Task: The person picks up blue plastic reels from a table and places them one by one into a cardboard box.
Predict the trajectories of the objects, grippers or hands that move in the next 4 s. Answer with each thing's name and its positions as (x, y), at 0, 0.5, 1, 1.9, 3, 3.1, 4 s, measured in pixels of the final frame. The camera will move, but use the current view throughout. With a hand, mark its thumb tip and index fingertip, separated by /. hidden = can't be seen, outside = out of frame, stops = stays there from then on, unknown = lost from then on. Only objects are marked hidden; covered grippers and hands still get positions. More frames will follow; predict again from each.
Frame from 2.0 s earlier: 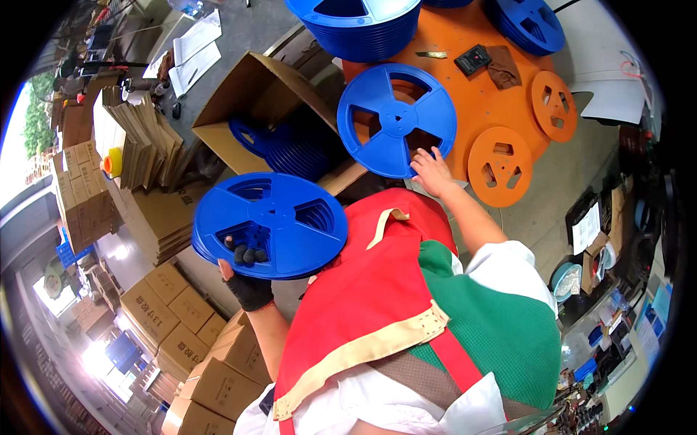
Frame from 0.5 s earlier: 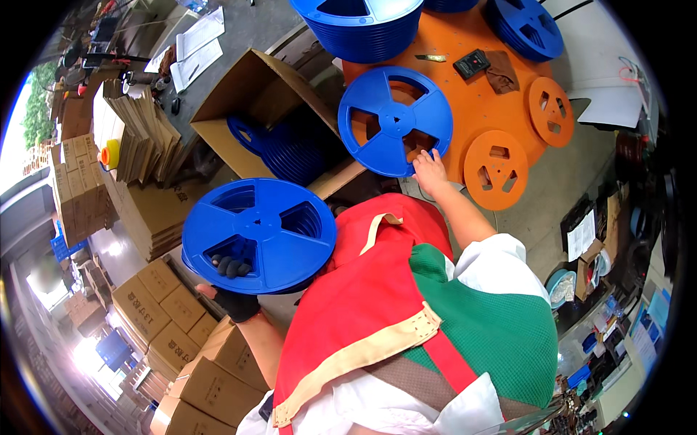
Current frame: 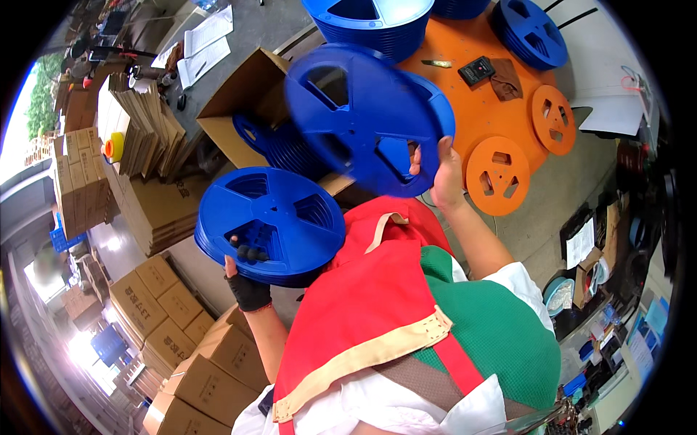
stack of blue plastic reels: (270, 225) (231, 232) (269, 245) (242, 245) (278, 234) (276, 233) (253, 232)
blue plastic reel: (362, 122) (300, 183) (272, 223) hidden hidden hidden hidden
blue plastic reel: (425, 120) (425, 120) (425, 120) (306, 173) (284, 210) (285, 209) hidden
blue plastic reel: hidden hidden hidden (401, 124) (370, 121) (355, 121) (285, 208)
left hand: (229, 259)/(233, 240) (236, 257)/(244, 236) (220, 286)/(232, 254) (228, 259)/(245, 235) (250, 264)/(250, 245) (250, 261)/(251, 242) (264, 259)/(261, 245)
right hand: (437, 139)/(419, 151) (379, 154)/(368, 170) (420, 180)/(418, 160) (384, 158)/(369, 168) (443, 133)/(426, 140) (447, 128)/(428, 135) (297, 224)/(311, 202)

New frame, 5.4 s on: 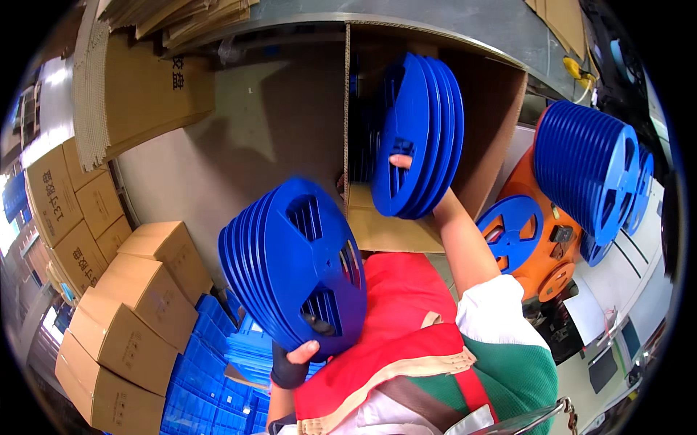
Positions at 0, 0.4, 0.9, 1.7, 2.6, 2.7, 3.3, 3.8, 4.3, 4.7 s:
stack of blue plastic reels: (294, 266) (296, 272) (301, 269) (315, 267) (324, 262) (323, 262) (345, 258) (405, 252) (463, 188) (450, 133)
blue plastic reel: (438, 137) (409, 118) hidden hidden hidden hidden hidden hidden hidden hidden
bunch of blue plastic reels: hidden hidden hidden (398, 242) (409, 116) (396, 115) hidden hidden hidden hidden
left hand: (314, 344)/(311, 320) (307, 350)/(306, 329) (317, 351)/(311, 324) (370, 352)/(364, 321) (357, 361)/(358, 329) (356, 360)/(356, 327) (394, 371)/(396, 324) (429, 370)/(432, 326) (405, 318)/(398, 282) (321, 331)/(317, 327)
right hand: (392, 165)/(398, 140) (373, 130)/(375, 120) (378, 183)/(374, 188) (391, 296)/(380, 250) (400, 120)/(390, 123) (407, 119)/(394, 124) (360, 301)/(357, 248) (386, 300)/(364, 280) (453, 193)/(433, 182) (447, 124)/(431, 123)

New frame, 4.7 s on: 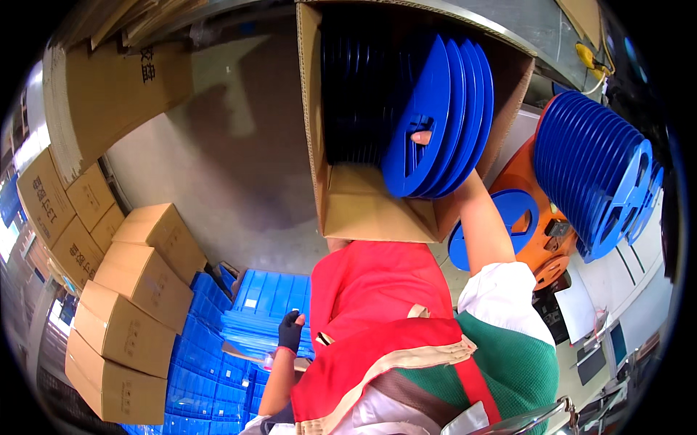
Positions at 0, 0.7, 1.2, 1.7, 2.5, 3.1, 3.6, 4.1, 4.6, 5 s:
blue plastic reel: (510, 223) (510, 223) (510, 223) (492, 223) (449, 308) (491, 325) (481, 349) (465, 322) (509, 377) hidden
blue plastic reel: (625, 196) (625, 196) (625, 196) (625, 196) (625, 196) (625, 196) (622, 196) (602, 239) (553, 257) (535, 351)
left hand: (303, 316)/(299, 311) (302, 306)/(303, 302) (266, 272)/(265, 266) (251, 279)/(247, 267) (309, 283)/(347, 269) (291, 342)/(345, 305) (281, 359)/(328, 315) (347, 328)/(387, 272) (449, 415)/(486, 352) (429, 373)/(443, 342)
right hand: (434, 110)/(417, 106) (432, 126)/(418, 129) (441, 248)/(453, 245) (447, 253)/(470, 251) (507, 311)/(481, 321) (555, 254)/(530, 255) (580, 201)/(594, 201) (592, 295)/(588, 299) (564, 280)/(557, 287) (570, 238)/(572, 226)

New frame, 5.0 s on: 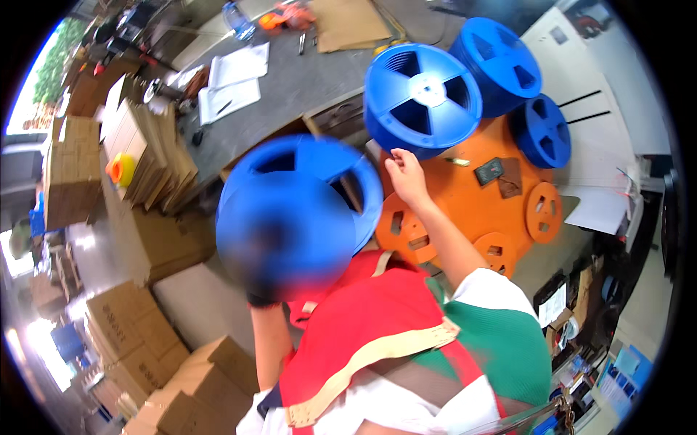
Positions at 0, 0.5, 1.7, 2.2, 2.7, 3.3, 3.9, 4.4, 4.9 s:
blue plastic reel: (302, 207) (296, 254) hidden hidden hidden hidden hidden hidden hidden
blue plastic reel: (426, 90) (446, 94) (303, 243) (315, 231) hidden hidden hidden hidden hidden
blue plastic reel: hidden hidden (431, 97) (372, 125) (314, 199) (299, 237) hidden hidden hidden
blue plastic reel: hidden hidden hidden (454, 102) (454, 102) (433, 96) (312, 199) (288, 219) (316, 214)
left hand: (246, 236)/(261, 231) (240, 259)/(256, 255) (244, 257)/(254, 247) (249, 242)/(265, 228) (246, 252)/(265, 231) (250, 268)/(256, 249) (252, 258)/(263, 237) (321, 272)/(321, 258) (328, 260)/(330, 249)
right hand: (397, 160)/(400, 154) (394, 141)/(404, 131) (400, 140)/(412, 126) (452, 153)/(436, 155) (384, 175)/(376, 180) (393, 142)/(401, 132) (387, 192)/(369, 200) (313, 265)/(329, 240) (333, 263)/(329, 263)

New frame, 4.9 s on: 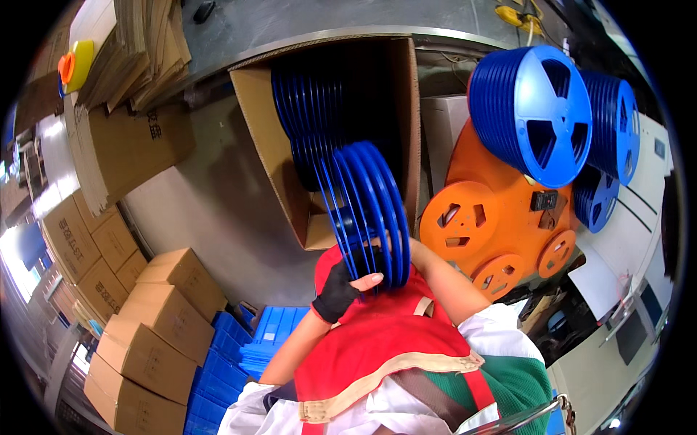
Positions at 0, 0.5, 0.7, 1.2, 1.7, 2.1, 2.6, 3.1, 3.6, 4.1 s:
blue plastic reel: hidden (300, 217) (297, 219) (326, 219) (373, 183) (386, 121) hidden hidden hidden hidden
blue plastic reel: (387, 212) (360, 117) (351, 119) hidden hidden hidden hidden hidden hidden hidden
blue plastic reel: (553, 112) (553, 112) (553, 112) (553, 112) (553, 112) (553, 112) (553, 112) (553, 112) (555, 118) (506, 139)
left hand: (380, 275)/(380, 253) (342, 263)/(336, 246) (337, 264)/(332, 247) (356, 278)/(353, 255) (365, 268)/(354, 244) (346, 267)/(340, 255) (339, 267)/(334, 254) (338, 271)/(334, 254) (355, 279)/(354, 262) (307, 226)/(346, 196)
right hand: (361, 248)/(356, 243) (364, 133)/(366, 127) (362, 127)/(360, 128) (343, 239)/(342, 226) (365, 209)/(360, 197) (376, 136)/(373, 129) (409, 162)/(408, 158) (524, 169)/(542, 161) (505, 146)/(519, 138) (556, 200)/(548, 204)

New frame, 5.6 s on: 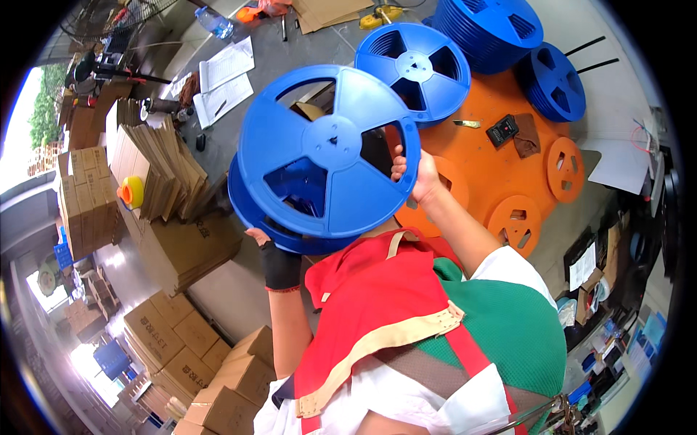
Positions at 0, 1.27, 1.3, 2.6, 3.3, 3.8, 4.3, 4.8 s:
blue plastic reel: (289, 212) hidden hidden hidden hidden (304, 231) (288, 223) (287, 233)
blue plastic reel: (332, 144) (298, 223) (297, 222) hidden hidden hidden hidden hidden
blue plastic reel: (414, 67) (343, 125) (341, 129) (302, 231) hidden hidden hidden hidden
blue plastic reel: hidden (413, 69) (413, 69) (354, 121) (314, 227) (334, 219) (357, 184) (352, 149)
left hand: (245, 228)/(275, 208) (253, 242)/(273, 222) (253, 241)/(274, 220) (260, 250)/(273, 238) (324, 261)/(324, 249) (340, 259)/(349, 247) (325, 249)/(326, 241) (324, 255)/(326, 249)
right hand: (411, 145)/(401, 150) (418, 137)/(409, 139) (414, 140)/(406, 143) (429, 133)/(415, 136) (331, 250)/(342, 225) (342, 251)/(346, 241) (344, 199)/(349, 197) (331, 152)/(333, 156)

